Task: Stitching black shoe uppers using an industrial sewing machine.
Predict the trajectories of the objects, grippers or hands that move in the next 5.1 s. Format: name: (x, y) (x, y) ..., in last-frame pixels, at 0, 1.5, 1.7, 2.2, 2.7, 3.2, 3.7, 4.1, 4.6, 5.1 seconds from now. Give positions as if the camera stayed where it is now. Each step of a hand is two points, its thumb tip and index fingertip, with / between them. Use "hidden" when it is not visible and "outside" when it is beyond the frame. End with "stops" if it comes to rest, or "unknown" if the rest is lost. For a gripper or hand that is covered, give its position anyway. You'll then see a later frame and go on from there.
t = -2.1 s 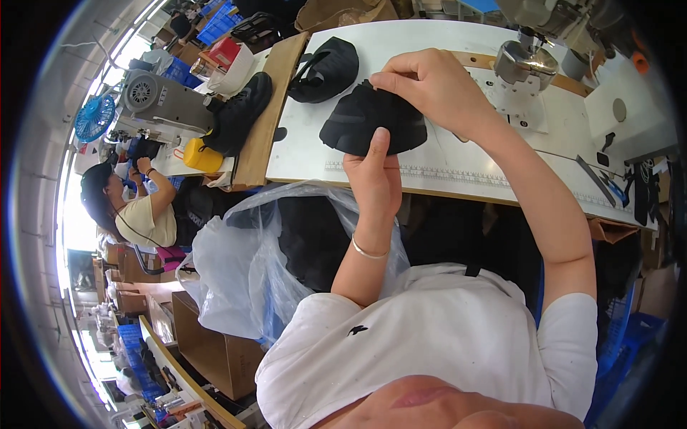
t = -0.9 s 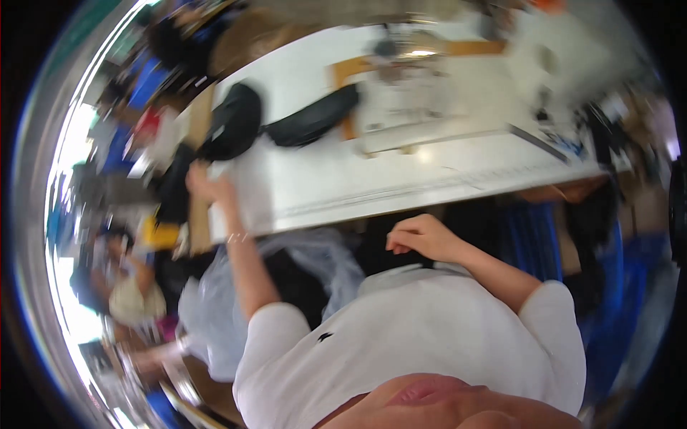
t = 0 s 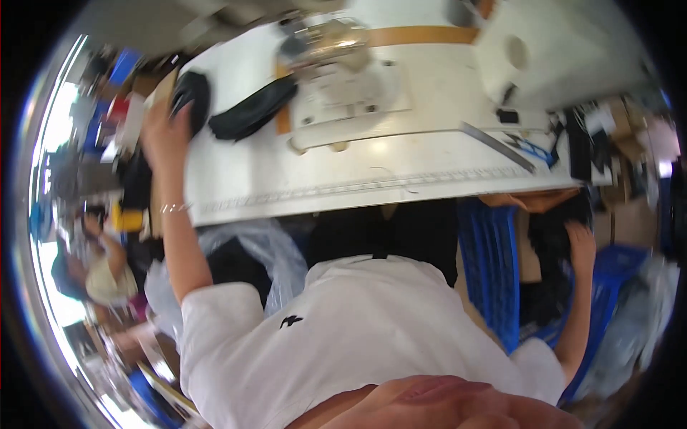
black shoe upper with open heel flaps: hidden (331, 76) (330, 77) (331, 74) (334, 68) (333, 61) (333, 59) (333, 57) (340, 64) (348, 65)
left hand: (188, 108)/(173, 98) (301, 103)/(303, 72) (298, 101)/(302, 72) (295, 85)/(300, 60) (297, 87)/(303, 58) (298, 87)/(301, 59) (302, 76)/(300, 63) (306, 77)/(302, 67) (315, 71)/(310, 60) (325, 79)/(312, 63)
right hand: (573, 239)/(568, 223) (360, 89)/(334, 67) (360, 87)/(334, 66) (359, 79)/(332, 57) (362, 75)/(337, 52) (352, 89)/(330, 72) (352, 86)/(334, 72) (352, 86)/(336, 71) (372, 67)/(344, 51) (384, 46)/(355, 38)

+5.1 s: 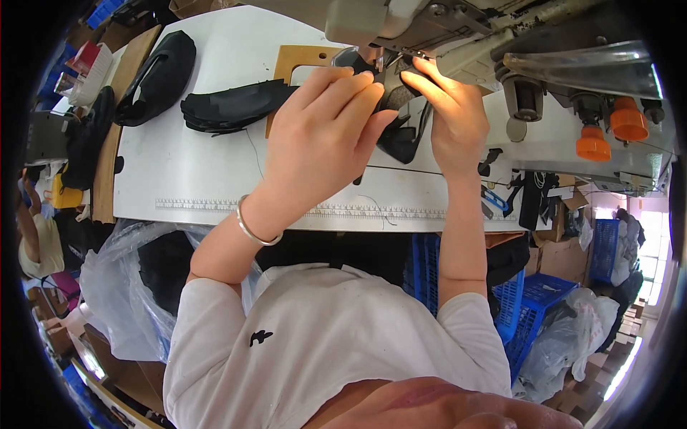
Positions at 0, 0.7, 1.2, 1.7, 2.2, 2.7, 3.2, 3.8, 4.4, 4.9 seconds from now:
black shoe upper with open heel flaps: (395, 105) (367, 130) (366, 122) (378, 124) (382, 121) (381, 111) (392, 99) (382, 86) (374, 84) (381, 82)
left hand: (374, 113)/(372, 93) (336, 131)/(360, 118) (339, 131)/(361, 120) (344, 137)/(363, 122) (348, 125)/(368, 108) (345, 106)/(378, 86) (359, 143)/(388, 107) (375, 122)/(388, 98) (376, 116)/(388, 90) (379, 112)/(390, 92)
right hand: (426, 96)/(405, 79) (379, 154)/(390, 108) (378, 156)/(392, 110) (381, 156)/(397, 108) (391, 139)/(402, 92) (393, 117)/(406, 76) (391, 119)/(408, 77) (389, 123)/(402, 91) (394, 118)/(405, 86) (394, 116)/(414, 88)

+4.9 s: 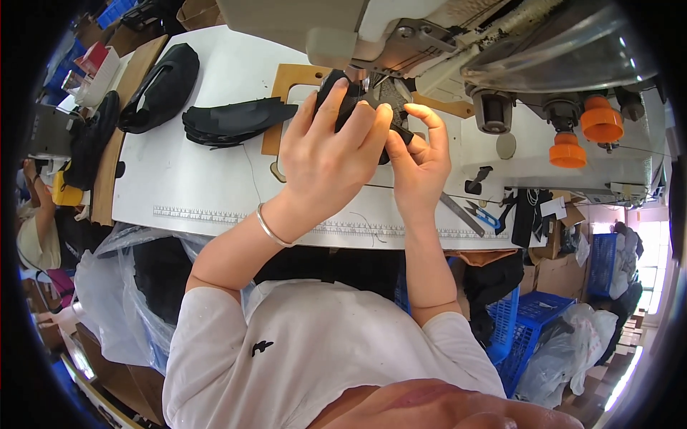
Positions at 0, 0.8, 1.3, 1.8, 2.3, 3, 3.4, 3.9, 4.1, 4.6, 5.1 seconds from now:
black shoe upper with open heel flaps: (370, 102) (362, 100) (343, 103) (342, 96) (350, 92) (370, 121) (368, 127) (375, 126) (375, 125) (364, 131) (348, 132)
left hand: (367, 131)/(378, 112) (366, 125)/(374, 106) (371, 128)/(374, 108) (373, 120)/(367, 115) (363, 118)/(367, 109) (334, 116)/(363, 100) (342, 127)/(370, 103) (355, 118)/(356, 116) (355, 122)/(356, 113) (348, 117)/(354, 104) (329, 113)/(359, 93)
right hand: (383, 135)/(403, 107) (383, 132)/(393, 106) (432, 109)/(440, 89) (406, 101)/(417, 89) (421, 98)/(402, 75) (433, 121)/(392, 94) (419, 136)/(391, 103) (419, 141)/(390, 97) (416, 144)/(391, 100) (412, 152)/(390, 107) (394, 162)/(384, 111)

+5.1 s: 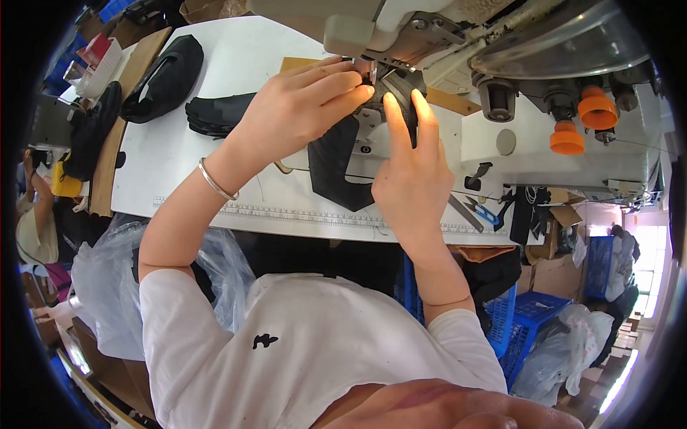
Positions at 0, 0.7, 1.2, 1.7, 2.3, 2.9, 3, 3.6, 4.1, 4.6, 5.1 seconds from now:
black shoe upper with open heel flaps: (352, 123) (342, 125) (342, 123) (361, 113) (367, 114) (368, 108) (371, 108) (350, 113) (356, 116) (365, 122) (368, 125)
left hand: (335, 104)/(365, 86) (335, 88)/(353, 80) (332, 90)/(356, 79) (335, 102)/(352, 89) (345, 118)/(360, 98) (346, 121)/(361, 101) (347, 121)/(362, 101) (268, 62)/(294, 35) (327, 124)/(347, 108) (341, 128)/(364, 104) (343, 128)/(365, 106)
right hand: (396, 154)/(388, 104) (403, 140)/(388, 87) (400, 136)/(391, 92) (411, 98)/(402, 86) (413, 85)/(398, 72) (389, 91)/(414, 73) (390, 89)/(415, 71) (412, 132)/(403, 113) (376, 131)/(386, 101) (392, 122)/(389, 92) (391, 123)/(389, 93)

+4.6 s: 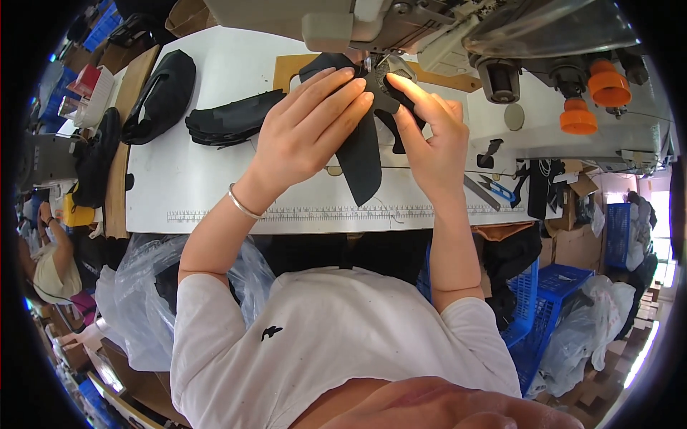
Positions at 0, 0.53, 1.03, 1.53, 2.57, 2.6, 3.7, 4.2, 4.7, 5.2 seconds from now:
black shoe upper with open heel flaps: (367, 113) (370, 115) (370, 115) (372, 115) (379, 118) (382, 118) (369, 110) (364, 111) (363, 112) (362, 106)
left hand: (342, 123)/(363, 95) (345, 122)/(363, 97) (353, 115)/(368, 94) (349, 114)/(367, 97) (362, 120)/(378, 103) (363, 121)/(378, 103) (351, 115)/(368, 97) (349, 106)/(363, 95) (344, 110)/(363, 95) (340, 142)/(366, 96)
right hand: (394, 110)/(387, 79) (393, 111)/(387, 80) (385, 112)/(382, 78) (386, 114)/(379, 79) (398, 111)/(391, 76) (399, 111)/(391, 76) (382, 118)/(391, 78) (378, 113)/(389, 75) stops

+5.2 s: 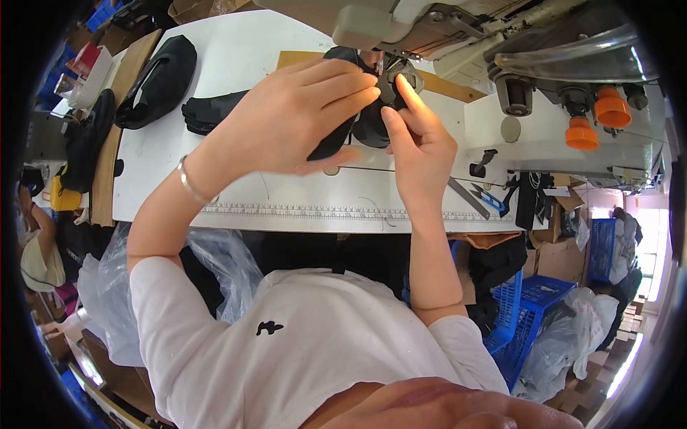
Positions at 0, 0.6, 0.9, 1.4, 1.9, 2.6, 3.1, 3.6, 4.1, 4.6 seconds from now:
black shoe upper with open heel flaps: (367, 107) (371, 84) (368, 78) (377, 91) (378, 96) (382, 99) (380, 105) (370, 108) (365, 112) (365, 115)
left hand: (344, 141)/(375, 97) (365, 108)/(369, 91) (364, 110)/(371, 94) (362, 103)/(375, 84) (359, 108)/(368, 94) (360, 114)/(371, 95) (359, 104)/(373, 85) (351, 95)/(361, 84) (353, 87)/(358, 74) (355, 82)/(357, 69)
right hand: (380, 116)/(396, 81) (375, 113)/(393, 78) (376, 113)/(394, 78) (371, 114)/(396, 74) (370, 119)/(392, 76) (400, 104)/(397, 84) (402, 104)/(399, 82) (395, 108)/(392, 84) (396, 99)/(393, 78) (393, 94)/(394, 74)

